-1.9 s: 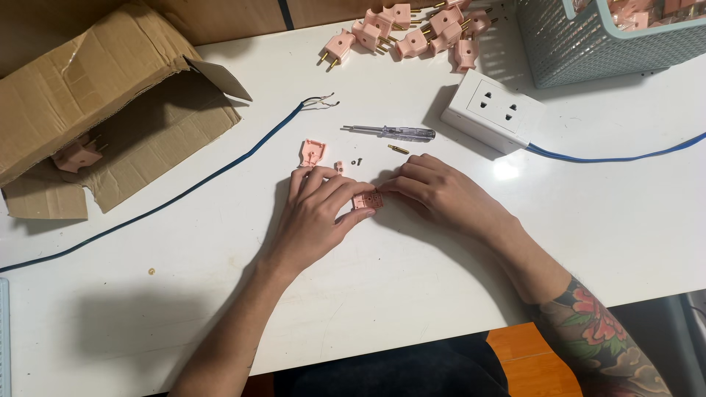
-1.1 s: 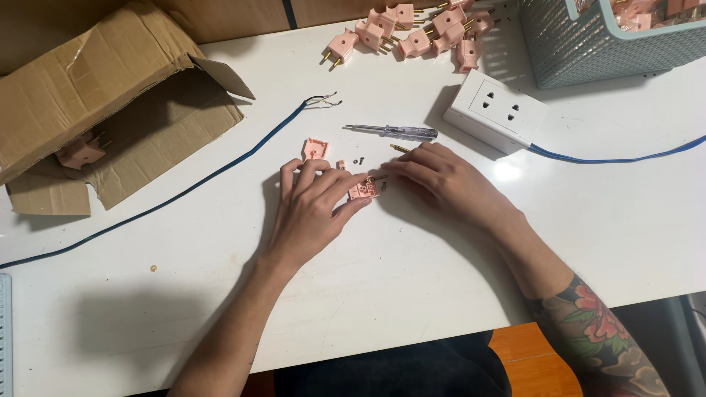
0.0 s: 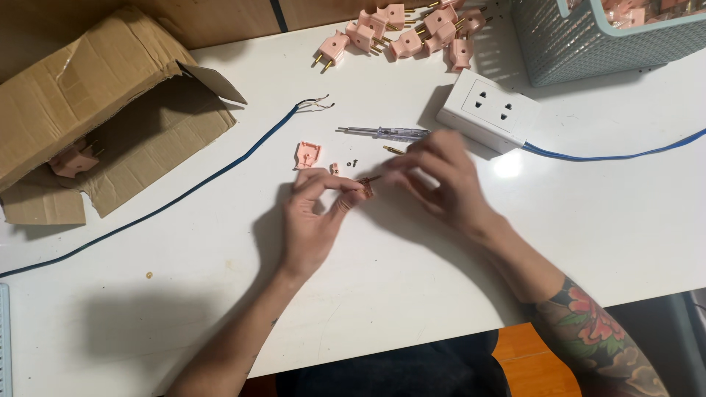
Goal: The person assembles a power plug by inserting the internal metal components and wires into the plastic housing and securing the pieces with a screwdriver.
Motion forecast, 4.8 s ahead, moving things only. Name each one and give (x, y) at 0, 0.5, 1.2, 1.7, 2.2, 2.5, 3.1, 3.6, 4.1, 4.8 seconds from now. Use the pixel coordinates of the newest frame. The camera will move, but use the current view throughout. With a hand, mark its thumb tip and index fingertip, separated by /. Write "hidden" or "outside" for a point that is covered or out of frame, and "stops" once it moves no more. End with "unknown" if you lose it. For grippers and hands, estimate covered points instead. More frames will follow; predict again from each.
brass plug pin: (393, 150) (384, 170) (374, 188) (372, 187) (371, 191) (371, 191) (372, 193) (372, 194) (376, 197) (378, 193)
small pink plastic clamp: (334, 168) (334, 168) (334, 168) (334, 168) (334, 168) (334, 168) (334, 168) (334, 168) (334, 171) (367, 190)
left hand: (363, 193)/(360, 186) (355, 193)/(353, 190) (368, 192)/(365, 187) (368, 198)/(371, 187) (365, 199)/(365, 180) (365, 198)/(364, 191) (363, 198)/(364, 192) (363, 198)/(364, 189) (340, 183)/(334, 152) (371, 199)/(371, 174)
right hand: (388, 179)/(387, 168) (391, 172)/(390, 167) (382, 193)/(377, 187) (384, 196)/(377, 192) (382, 196)/(375, 193) (383, 194)/(377, 194) (383, 196)/(376, 194) (386, 200)/(377, 196) (390, 196)/(383, 189) (422, 151)/(421, 124)

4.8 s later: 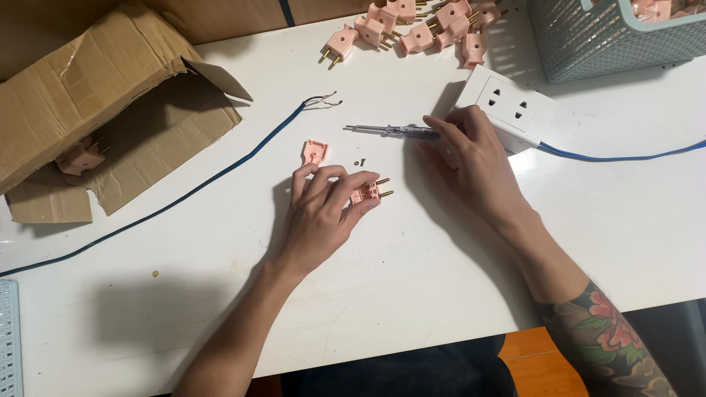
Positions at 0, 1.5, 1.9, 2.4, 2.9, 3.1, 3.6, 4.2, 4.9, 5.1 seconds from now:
clear-handled screwdriver: (395, 131) (399, 127) (439, 111) (437, 159) (415, 179) (415, 179) (412, 185) (382, 196) (389, 187) (397, 184)
left hand: (377, 200)/(378, 174) (386, 197)/(384, 156) (385, 199)/(380, 180) (383, 205)/(371, 197) (384, 204)/(374, 189) (384, 204)/(374, 186) (385, 204)/(377, 185) (381, 204)/(373, 191) (382, 204)/(376, 189) (382, 204)/(378, 187)
right hand: (430, 150)/(429, 121) (422, 138)/(422, 121) (477, 116)/(485, 96) (448, 153)/(449, 135) (419, 178)/(417, 160) (419, 180)/(416, 161) (421, 187)/(418, 171) (388, 199)/(370, 184) (397, 183)/(383, 177) (410, 182)/(399, 173)

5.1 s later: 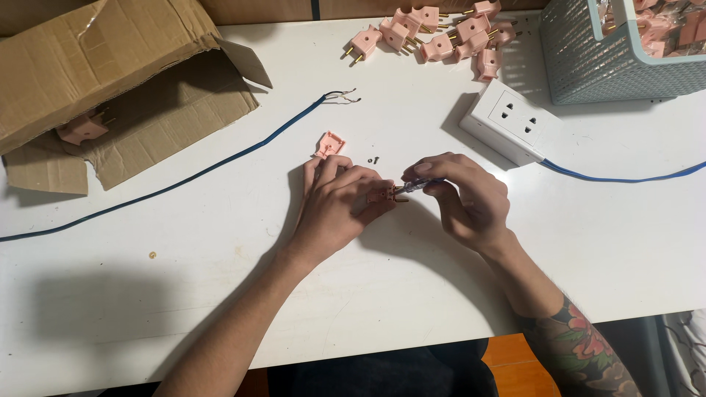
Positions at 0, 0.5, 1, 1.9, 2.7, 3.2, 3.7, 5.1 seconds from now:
pink plug housing cover: (330, 144) (330, 144) (330, 144) (330, 144) (330, 144) (330, 144) (330, 144) (344, 148)
clear-handled screwdriver: (417, 184) (411, 187) (402, 193) (413, 184) (404, 191) (420, 194) (429, 188) (417, 139)
left hand: (394, 203)/(390, 186) (395, 205)/(390, 188) (392, 203)/(385, 190) (394, 204)/(388, 188) (394, 203)/(384, 192) (393, 206)/(385, 190) (391, 204)/(379, 197) (345, 157)/(337, 146)
right hand: (429, 184)/(421, 173) (415, 188)/(413, 174) (410, 200)/(398, 188) (420, 181)/(400, 168) (403, 190)/(393, 181) (413, 190)/(401, 178) (401, 189)/(414, 174) (428, 154)/(428, 138)

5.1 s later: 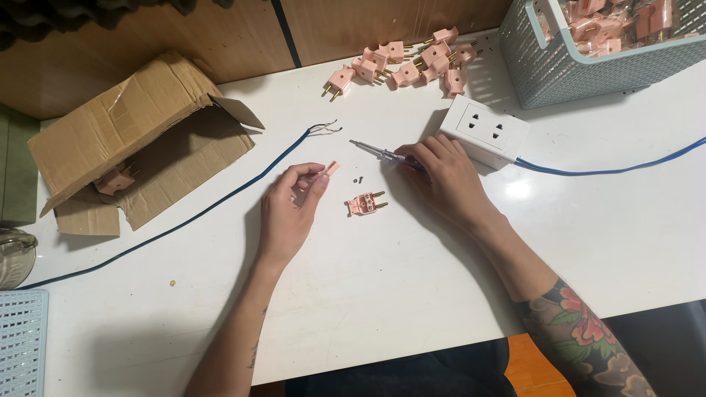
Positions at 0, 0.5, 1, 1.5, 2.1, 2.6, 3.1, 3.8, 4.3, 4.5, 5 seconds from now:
pink plug housing base: (362, 205) (361, 203) (361, 207) (361, 206) (330, 174) (343, 181) (351, 191) (348, 185) (337, 175) (351, 177) (358, 178)
pink plug housing cover: (327, 172) (357, 198) (359, 202) (358, 201) (328, 169) (339, 178) (347, 188) (344, 189) (333, 172) (348, 174) (354, 175)
clear-handled screwdriver: (388, 156) (371, 150) stops
brass plug pin: (377, 194) hidden hidden hidden (344, 160) (363, 178) (365, 178) (369, 179) (354, 161) (366, 162) (371, 164)
brass plug pin: (381, 205) (380, 204) hidden hidden (348, 167) (356, 166) (356, 167) (357, 169) (354, 169) (368, 172) (373, 170)
left hand: (326, 180)/(321, 171) (347, 187)/(358, 189) (353, 220)/(344, 174) (345, 217)/(343, 199) (327, 184)/(318, 176) (334, 189)/(335, 188) (340, 197)/(350, 201) (335, 200)/(345, 197) (330, 181)/(321, 171) (342, 186)/(340, 177) (354, 198)/(346, 190)
right hand: (406, 168)/(402, 154) (372, 207)/(362, 188) (372, 213)/(364, 196) (374, 214)/(363, 194) (367, 182)/(364, 171) (372, 180)/(365, 176) (358, 194)/(361, 180) (375, 184)/(369, 176) (366, 185)/(370, 180) (361, 187)/(361, 183) (368, 183)/(369, 180)

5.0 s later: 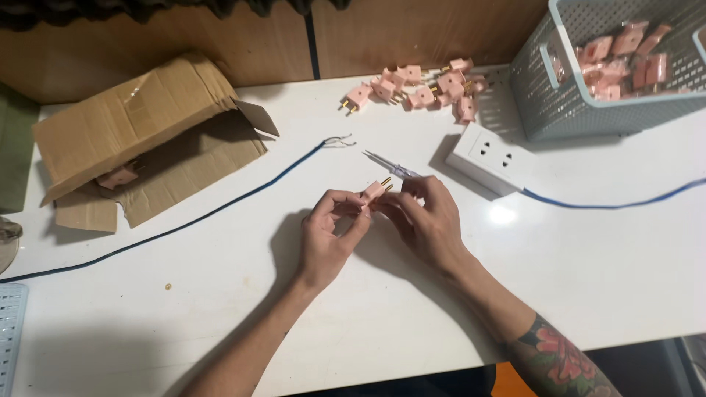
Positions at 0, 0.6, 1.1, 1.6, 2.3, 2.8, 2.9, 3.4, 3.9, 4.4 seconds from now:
pink plug housing base: (373, 194) (340, 179) (333, 178) (341, 179) (340, 180) (342, 184) (342, 186) (360, 213) (366, 221) (362, 217)
pink plug housing cover: (372, 191) (339, 177) (333, 175) (341, 177) (339, 176) (338, 181) (339, 184) (362, 210) stops
clear-handled screwdriver: (397, 169) (404, 172) (392, 203) (394, 200) (397, 200) (392, 201) (391, 202) (383, 210) (392, 216) (393, 217)
brass plug pin: (385, 181) (348, 163) (342, 159) (350, 162) (349, 163) (350, 165) (350, 166) (377, 204) (388, 218) (384, 214)
brass plug pin: (388, 187) (356, 172) (349, 167) (356, 170) (354, 169) (353, 166) (353, 168) (372, 195) (381, 204) (377, 200)
left hand: (369, 213)/(362, 205) (337, 192)/(322, 186) (333, 187)/(316, 185) (341, 191)/(326, 190) (342, 193)/(330, 192) (338, 200)/(329, 184) (337, 200)/(331, 188) (350, 220)/(352, 227) (358, 227)/(361, 236) (356, 224)/(356, 231)
right hand: (383, 200)/(386, 197) (411, 181)/(415, 173) (393, 211)/(395, 203) (397, 208)/(397, 202) (395, 210)/(395, 202) (388, 213)/(395, 205) (388, 214)/(392, 202) (390, 214)/(379, 212) (388, 223)/(377, 214) (385, 228)/(386, 212)

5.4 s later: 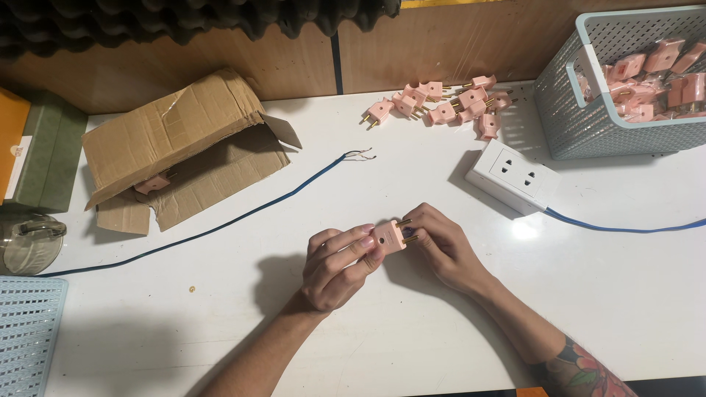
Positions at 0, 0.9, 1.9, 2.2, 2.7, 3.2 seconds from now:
pink plug housing base: (387, 237) (383, 237) (376, 214) (390, 222) (384, 209) (195, 207)
pink plug housing cover: (389, 235) (386, 235) (377, 212) (391, 221) (384, 212) (196, 208)
clear-handled screwdriver: (408, 229) (408, 243) (394, 228) stops
brass plug pin: (408, 238) (406, 238) (396, 215) hidden hidden hidden
brass plug pin: (404, 223) (401, 222) (391, 201) (408, 214) hidden hidden
left hand: (379, 243)/(383, 253) (373, 243)/(377, 249) (361, 219)/(370, 228) (370, 228)/(385, 238) (347, 199)/(321, 163) (323, 199)/(299, 166)
right hand: (413, 230)/(395, 235) (410, 237)/(393, 250) (406, 230)/(406, 210) (408, 231)/(403, 199) (391, 224)/(396, 194) (201, 210)/(200, 195)

